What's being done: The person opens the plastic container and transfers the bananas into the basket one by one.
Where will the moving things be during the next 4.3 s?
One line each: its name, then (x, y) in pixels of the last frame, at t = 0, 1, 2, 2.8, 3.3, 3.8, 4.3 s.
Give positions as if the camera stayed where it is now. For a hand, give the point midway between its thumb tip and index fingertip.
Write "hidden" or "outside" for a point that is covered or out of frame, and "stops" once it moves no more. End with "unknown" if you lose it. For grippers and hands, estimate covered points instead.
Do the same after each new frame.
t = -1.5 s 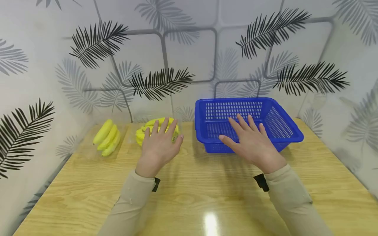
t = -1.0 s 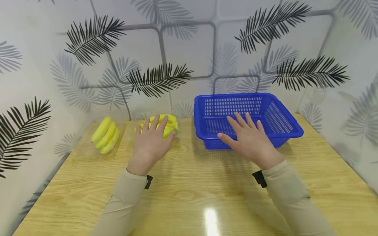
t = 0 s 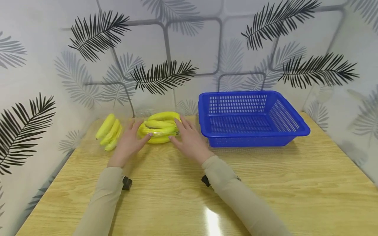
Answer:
clear plastic clamshell container: (159, 128) (158, 136) (162, 134) (162, 134) (163, 131) (163, 125) (164, 126)
small yellow banana bunch: (165, 117) (167, 125) (171, 123) stops
large yellow banana bunch: (159, 132) (159, 142) (161, 140) stops
left hand: (152, 126) (150, 137) (145, 134) (147, 137) stops
right hand: (175, 126) (178, 142) (179, 135) (183, 131) (186, 121) (185, 122) (179, 128)

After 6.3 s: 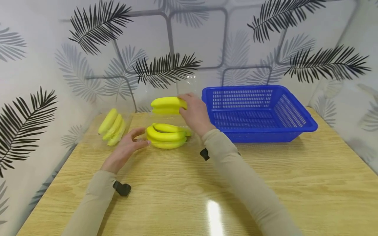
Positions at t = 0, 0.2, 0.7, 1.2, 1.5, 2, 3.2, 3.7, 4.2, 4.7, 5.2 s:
small yellow banana bunch: (169, 106) (176, 101) (208, 96) (237, 104) (242, 111) (244, 119) stops
right hand: (181, 103) (188, 99) (217, 96) (241, 103) (246, 108) (245, 114) (222, 106) (185, 114) (172, 127) (169, 131) (169, 132)

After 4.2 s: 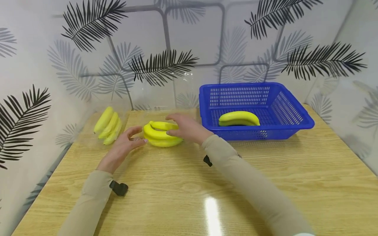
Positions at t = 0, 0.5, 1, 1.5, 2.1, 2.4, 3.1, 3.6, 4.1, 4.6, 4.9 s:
large yellow banana bunch: (164, 134) (163, 134) (164, 133) (162, 127) (169, 109) (188, 104) (228, 109) (236, 114) (239, 118) stops
right hand: (169, 125) (166, 129) (166, 130) (165, 124) (175, 109) (192, 104) (228, 109) (236, 115) (237, 119) (238, 119) (235, 117)

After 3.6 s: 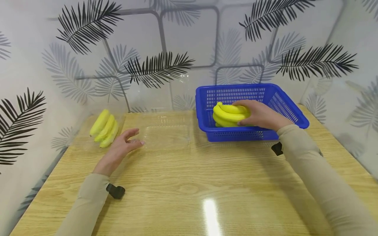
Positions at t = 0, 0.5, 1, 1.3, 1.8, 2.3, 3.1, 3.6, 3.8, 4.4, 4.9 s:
clear plastic clamshell container: (165, 123) (165, 123) (165, 123) (165, 123) (165, 123) (165, 123) (160, 134) stops
clear plastic clamshell container: (99, 131) (99, 131) (99, 131) (99, 131) (99, 131) (99, 131) (99, 131) (97, 138) (97, 140) (96, 141) (98, 144)
curved yellow banana bunch: (105, 128) (105, 128) (105, 128) (105, 128) (105, 128) (105, 128) (105, 128) (102, 136) (102, 138) (103, 139) (103, 143)
left hand: (146, 134) (146, 134) (146, 134) (146, 134) (146, 133) (136, 125) (90, 125) (89, 133) (90, 136) (86, 134) (87, 137)
right hand: (232, 116) (234, 120) (234, 120) (231, 117) (202, 115) (176, 125) (169, 135) (151, 144) (140, 149) (115, 152) (113, 158)

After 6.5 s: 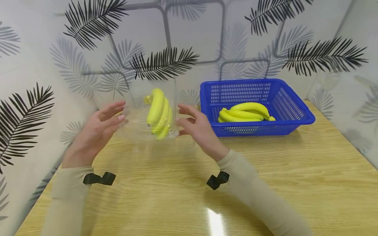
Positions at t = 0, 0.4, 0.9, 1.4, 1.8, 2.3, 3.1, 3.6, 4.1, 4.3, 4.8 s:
clear plastic clamshell container: (151, 111) (177, 118) (196, 127) (216, 143) (227, 157) (232, 168) (230, 166) stops
curved yellow banana bunch: (159, 113) (184, 120) (203, 129) (223, 143) (233, 155) (238, 166) (235, 164) (232, 162) (231, 160) stops
left hand: (131, 111) (154, 118) (171, 127) (188, 139) (198, 150) (206, 158) (202, 155) (203, 158) (205, 161) stops
right hand: (179, 112) (202, 114) (220, 120) (238, 134) (248, 144) (251, 156) (247, 150) (222, 176) (219, 176) stops

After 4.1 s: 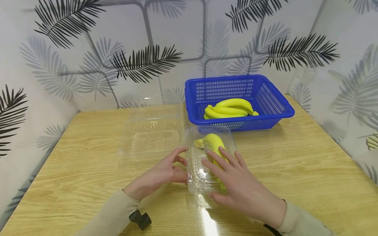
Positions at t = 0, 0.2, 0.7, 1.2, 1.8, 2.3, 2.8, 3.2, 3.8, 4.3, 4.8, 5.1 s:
right hand: (205, 173) (203, 172) (204, 170) (204, 171) (204, 171) (205, 170) (205, 169) (205, 170) (202, 169) (206, 163) (220, 157) (237, 152)

